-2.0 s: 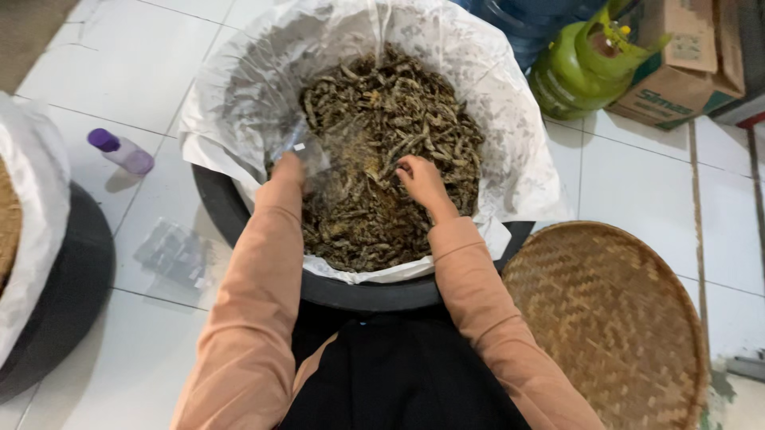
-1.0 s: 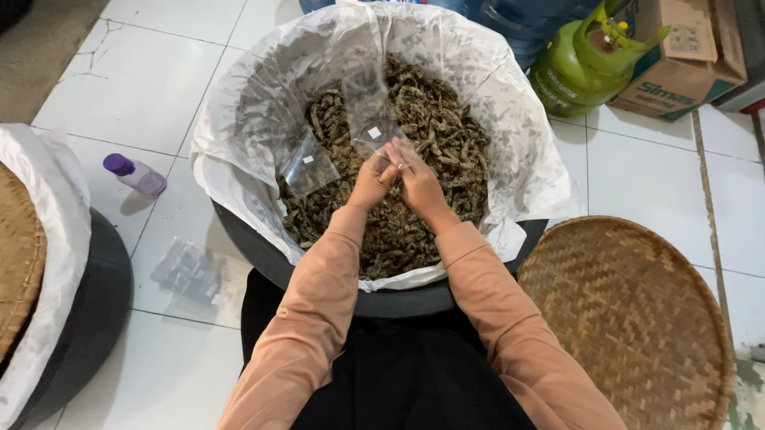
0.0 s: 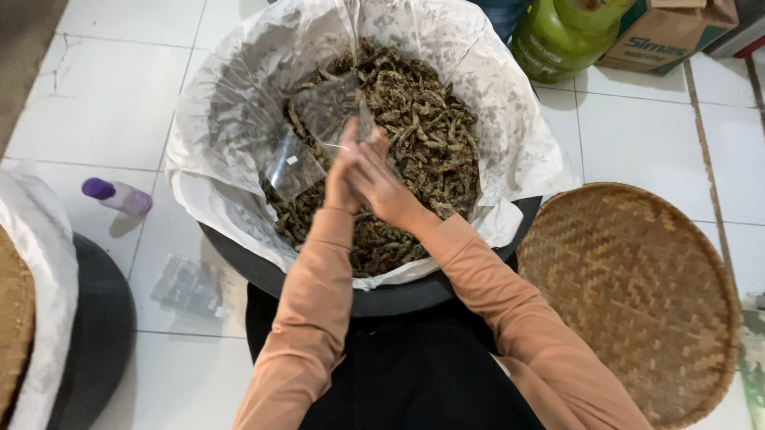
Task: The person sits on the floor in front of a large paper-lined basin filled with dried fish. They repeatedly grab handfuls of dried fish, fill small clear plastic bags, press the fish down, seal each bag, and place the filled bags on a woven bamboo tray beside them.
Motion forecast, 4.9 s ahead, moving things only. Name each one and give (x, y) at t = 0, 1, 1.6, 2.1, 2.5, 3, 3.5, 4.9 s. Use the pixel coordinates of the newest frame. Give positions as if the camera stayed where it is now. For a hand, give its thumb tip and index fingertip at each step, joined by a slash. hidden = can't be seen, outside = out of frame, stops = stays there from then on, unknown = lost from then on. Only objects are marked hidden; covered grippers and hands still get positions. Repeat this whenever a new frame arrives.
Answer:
small clear plastic bag: (332, 110) (306, 143) (327, 146) (346, 140) (346, 139) (343, 139) (338, 144) (338, 145)
handful of dried fish: hidden hidden (404, 136) (405, 89) (361, 106) (393, 91) (352, 142) (325, 159)
left hand: (357, 153)/(359, 119) (254, 163)/(275, 150) (278, 156)/(294, 156) (301, 155)/(324, 145) (307, 154)/(332, 136) (297, 157)/(327, 135) (298, 149)/(324, 130) (296, 151)/(311, 141)
right hand: (362, 180)/(341, 163) (407, 139)/(363, 129) (412, 146)/(394, 140) (405, 96)/(408, 86) (362, 125)/(362, 109) (383, 99)/(383, 85) (362, 146)/(365, 131) (427, 125)/(428, 102)

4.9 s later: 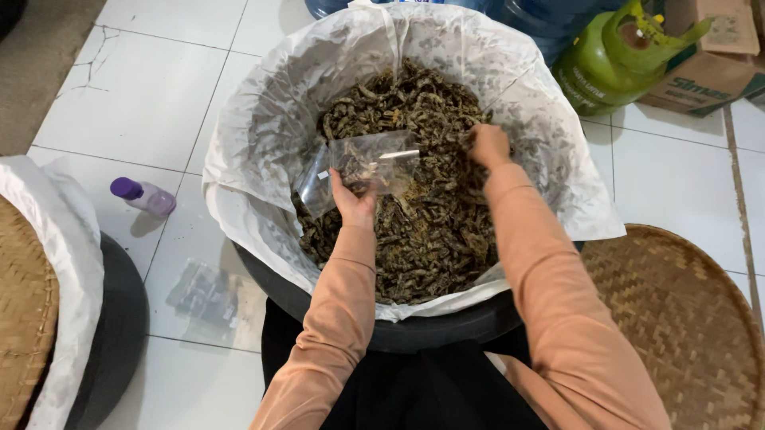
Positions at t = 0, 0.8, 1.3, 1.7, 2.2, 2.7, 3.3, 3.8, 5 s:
small clear plastic bag: (372, 164) (376, 165) (377, 160) (371, 163) (398, 164) (373, 159) (360, 157) (432, 189) (624, 419)
small clear plastic bag: (316, 179) (316, 179) (316, 179) (316, 179) (316, 179) (316, 179) (316, 179) (316, 179) (345, 175)
handful of dried fish: (471, 141) (433, 165) (438, 168) (396, 174) hidden hidden hidden hidden hidden
left hand: (329, 167)/(345, 158) (336, 168)/(351, 152) (335, 159)/(353, 146) (332, 159)/(353, 145) (369, 153)/(387, 148) (338, 155)/(354, 140) (325, 149)/(338, 147) (406, 169)/(419, 162) (345, 177)/(335, 176)
right hand: (464, 152)/(467, 128) (425, 183)/(431, 157) (427, 175)/(439, 157) (419, 182)/(405, 162) (412, 184)/(392, 179) (408, 195)/(410, 171) (413, 227)/(409, 220) (472, 220)/(471, 210) (616, 417)/(643, 407)

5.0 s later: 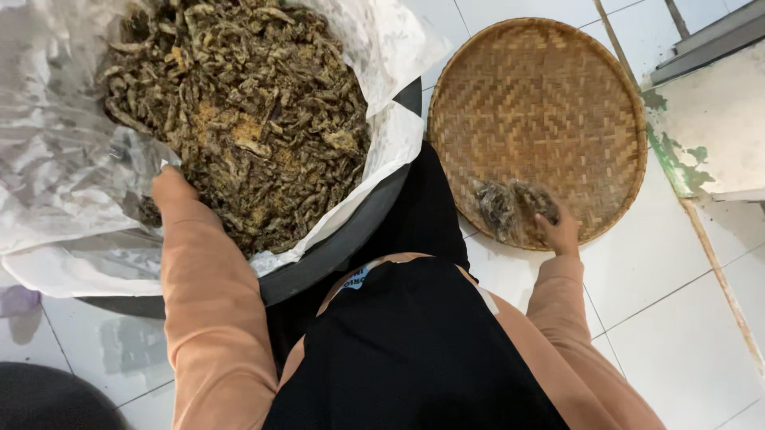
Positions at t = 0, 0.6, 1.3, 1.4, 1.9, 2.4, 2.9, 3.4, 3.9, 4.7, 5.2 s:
small clear plastic bag: (534, 210) (522, 234) (522, 234) (522, 234) (522, 234) hidden hidden hidden hidden hidden hidden
small clear plastic bag: (149, 158) (142, 61) (174, 178) (178, 183) (263, 108) (178, 129) (163, 123) (181, 111) (186, 108) (151, 129) (163, 132)
handful of dried fish: hidden hidden hidden hidden hidden hidden hidden (282, 14) (183, 74) (164, 143) (183, 150)
left hand: (176, 155)/(169, 160) (194, 85)/(179, 83) (264, 166)/(233, 155) (268, 172)/(229, 154) (344, 187)/(315, 156) (199, 118)/(174, 71) (119, 162)/(144, 143) (144, 147)/(171, 129) (163, 144)/(190, 117) (128, 168)/(145, 124) (141, 174)/(161, 148)
right hand: (534, 211)/(550, 190) (391, 174)/(372, 153) (303, 180)/(261, 154) (301, 179)/(262, 151) (302, 124)/(286, 79) (242, 163)/(199, 124) (325, 120)/(273, 67) (278, 33)/(281, 16) (200, 107)/(192, 87) (251, 114)/(222, 51) (298, 124)/(270, 125)

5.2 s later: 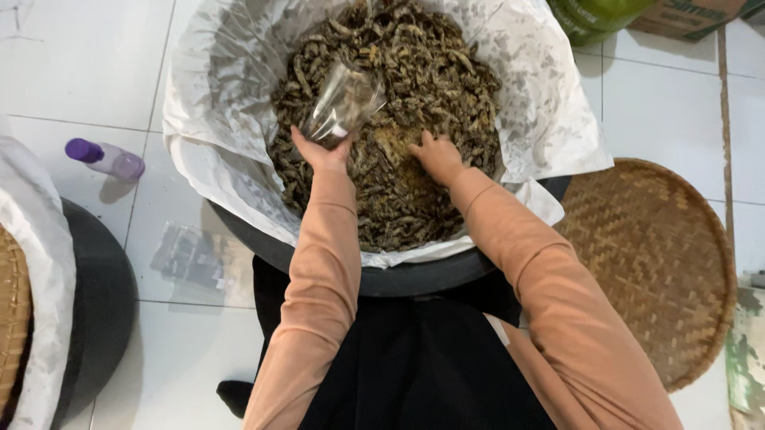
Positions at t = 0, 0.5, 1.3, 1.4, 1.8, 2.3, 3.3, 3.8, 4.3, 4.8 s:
small clear plastic bag: (343, 105) (356, 100) (367, 107) (369, 113) (366, 105) (360, 103) (324, 91) (340, 103) (372, 112) (380, 112)
left hand: (292, 125)/(313, 112) (303, 114)/(327, 99) (321, 116)/(346, 99) (321, 119)/(344, 100) (322, 118)/(332, 97) (321, 100)/(341, 84) (295, 95)/(308, 89) (303, 94)/(322, 82) (341, 93)/(358, 90) (341, 94)/(366, 87)
right hand: (431, 152)/(407, 140) (441, 98)/(455, 78) (392, 102)/(395, 95) (396, 117)/(392, 109) (411, 120)/(412, 93) (405, 133)/(398, 109) (399, 127)/(397, 123) (421, 112)/(411, 105) (410, 122)/(406, 109) (401, 131)/(398, 114)

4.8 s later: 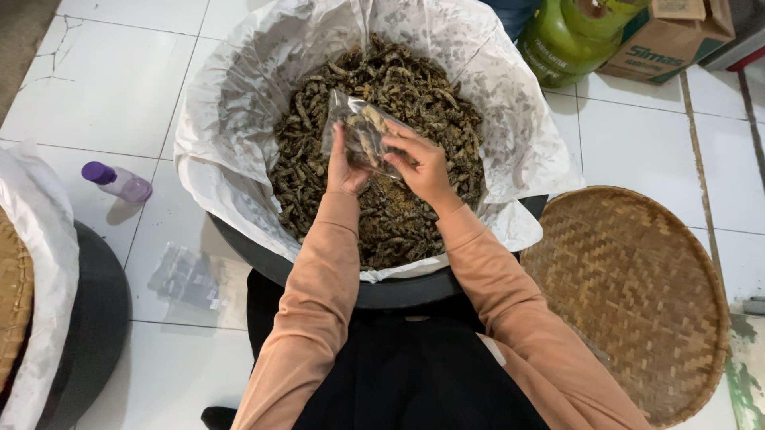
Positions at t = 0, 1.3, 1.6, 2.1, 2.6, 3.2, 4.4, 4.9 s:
small clear plastic bag: (368, 135) (618, 326) (575, 348) (577, 339) (577, 339) (577, 339) (577, 339) hidden
small clear plastic bag: hidden hidden hidden (188, 280) (377, 143) (381, 148) (351, 101) (408, 113)
left hand: (336, 124)/(360, 119) (165, 251)/(114, 245) (229, 271)/(212, 279) (181, 273)/(137, 296) (333, 154)/(316, 156) (366, 137)/(363, 136) (385, 163)/(340, 129) (398, 148)/(404, 121)
right hand: (389, 153)/(386, 138) (598, 341)/(634, 336) (566, 338)/(587, 336) (583, 287)/(599, 271) (428, 138)/(422, 121) (407, 132)/(408, 123) (377, 165)/(362, 141) (392, 142)/(396, 111)

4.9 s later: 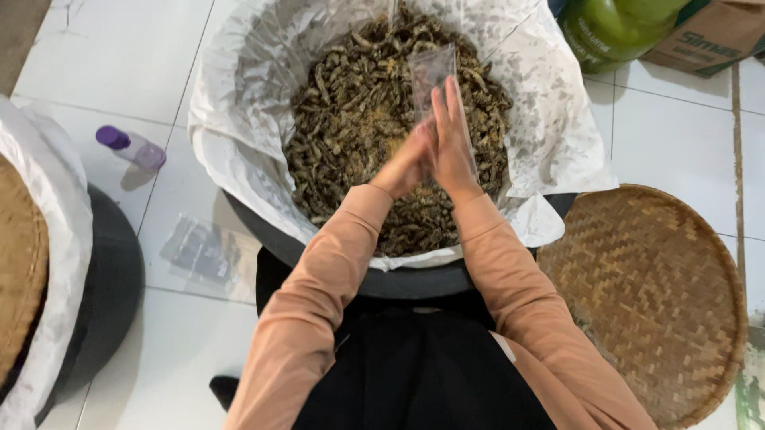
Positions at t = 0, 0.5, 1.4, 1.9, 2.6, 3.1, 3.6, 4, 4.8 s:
small clear plastic bag: (435, 96) (316, 110) (346, 99) (372, 103) (378, 101) (370, 90) (368, 86) (356, 99) (359, 100)
handful of dried fish: hidden hidden (433, 78) (424, 45) (362, 131) (356, 130) (350, 112) (338, 117) (337, 102)
left hand: (421, 133)/(429, 103) (271, 91)/(262, 87) (290, 116)/(319, 110) (315, 114)/(351, 107) (320, 116)/(351, 111) (317, 121)/(355, 109) (306, 111)/(350, 89) (295, 114)/(329, 89) (321, 97)/(331, 88)
right hand: (415, 126)/(423, 93) (379, 125)/(361, 109) (427, 92)/(431, 71) (426, 69)/(420, 34) (398, 17)/outside (364, 114)/(363, 97) (408, 86)/(408, 79) (424, 51)/(427, 40) (430, 135)/(422, 114)

